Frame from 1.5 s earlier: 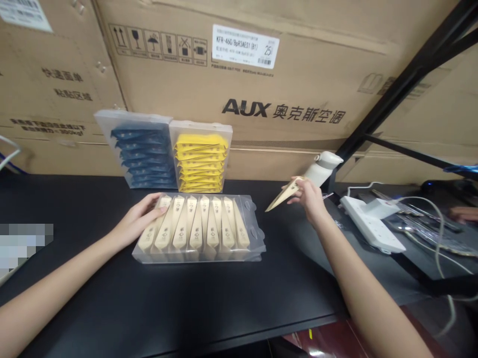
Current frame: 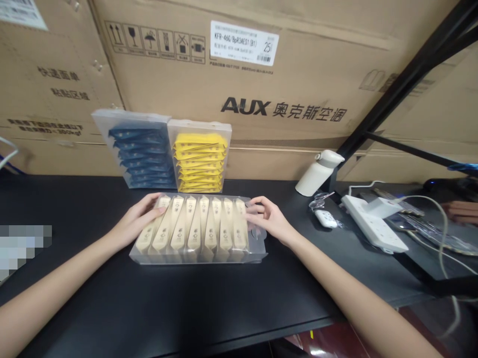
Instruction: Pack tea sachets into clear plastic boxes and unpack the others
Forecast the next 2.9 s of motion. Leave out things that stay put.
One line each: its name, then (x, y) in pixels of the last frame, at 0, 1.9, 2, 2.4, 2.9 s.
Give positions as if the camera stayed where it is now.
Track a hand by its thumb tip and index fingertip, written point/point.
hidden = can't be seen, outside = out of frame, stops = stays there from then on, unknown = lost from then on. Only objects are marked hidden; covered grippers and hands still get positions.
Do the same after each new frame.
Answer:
beige tea sachet: (240, 227) (257, 169) (250, 173) (243, 173) hidden
clear box of beige sachets: (196, 231) (251, 204) (248, 210) (243, 212) (246, 215)
right hand: (244, 216)/(251, 205) (292, 183)/(294, 192) (280, 186)/(286, 194) (272, 170)/(262, 175) (257, 219)/(240, 189)

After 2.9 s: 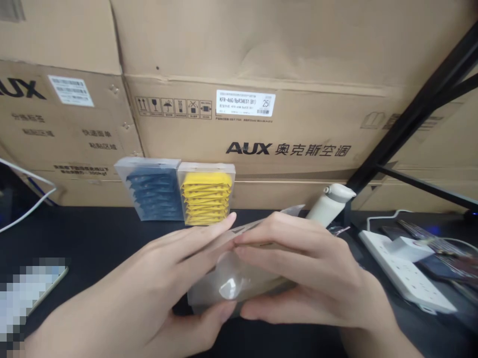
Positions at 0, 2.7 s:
clear box of beige sachets: (243, 278) (244, 260)
right hand: (247, 306)/(232, 267) (250, 261)/(257, 242)

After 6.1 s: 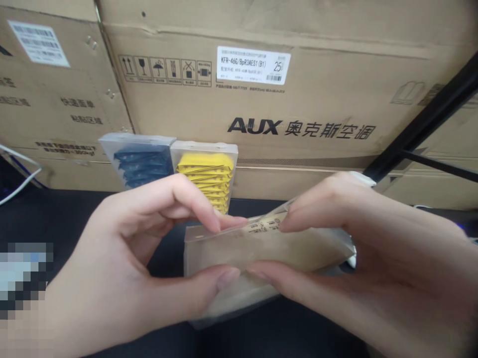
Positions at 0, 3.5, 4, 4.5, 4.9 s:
clear box of beige sachets: (258, 266) (252, 260) (215, 275) (209, 275) (208, 275)
left hand: (219, 264)/(222, 230) (215, 251)/(236, 244) unknown
right hand: (262, 260)/(289, 238) (304, 202)/(308, 198) (285, 225)/(282, 196) (270, 208)/(266, 172) (265, 197)/(265, 168)

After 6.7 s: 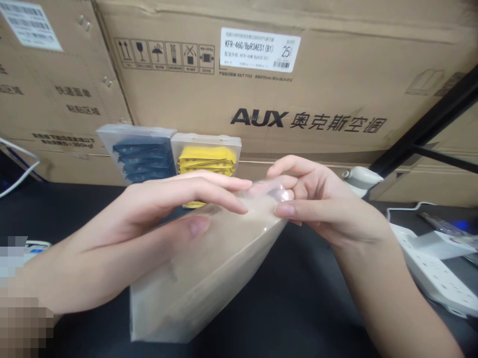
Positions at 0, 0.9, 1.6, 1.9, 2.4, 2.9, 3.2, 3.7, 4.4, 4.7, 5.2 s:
right hand: (272, 209)/(269, 178) (270, 202)/(267, 174) (270, 207)/(270, 180) (268, 206)/(269, 178) (269, 204)/(268, 176) (264, 194)/(265, 177) (265, 197)/(266, 178) (266, 191)/(267, 181) (266, 200)/(265, 181) (264, 198)/(264, 182) (260, 192)/(265, 183)

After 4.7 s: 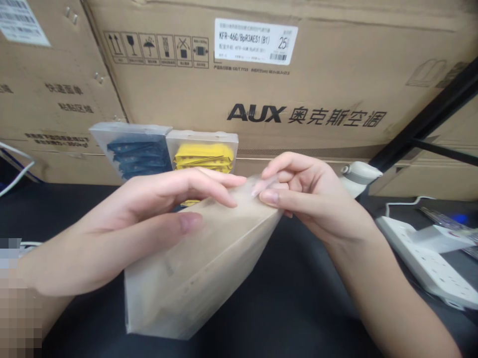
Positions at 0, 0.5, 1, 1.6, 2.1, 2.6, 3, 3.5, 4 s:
left hand: (202, 214)/(237, 211) (203, 216)/(238, 210) (195, 214)/(230, 203) (198, 217)/(240, 200) (198, 219)/(240, 201) (195, 204)/(230, 194) (195, 194)/(229, 190) (197, 190)/(229, 188) (196, 190)/(227, 189)
right hand: (260, 195)/(259, 179) (255, 189)/(261, 180) (258, 183)/(258, 179) (258, 186)/(266, 183) (261, 186)/(266, 185) (257, 187)/(261, 191) (253, 189)/(256, 192) (254, 187)/(238, 191) (251, 191)/(238, 193)

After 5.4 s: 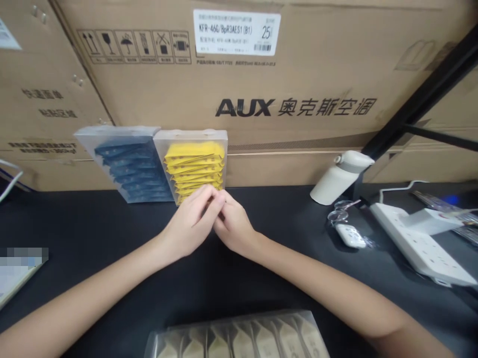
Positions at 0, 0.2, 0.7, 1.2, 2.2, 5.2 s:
clear box of beige sachets: (238, 340) (248, 313) (235, 328) (213, 322) (220, 291) hidden
left hand: (225, 201)/(223, 214) (272, 299)/(269, 284) (265, 353)/(288, 309) (238, 352)/(262, 260) (112, 129)/(84, 113) unknown
right hand: (209, 207)/(205, 209) (205, 217)/(211, 231) (211, 204)/(213, 220) (219, 196)/(222, 206) (216, 194)/(219, 186) unknown

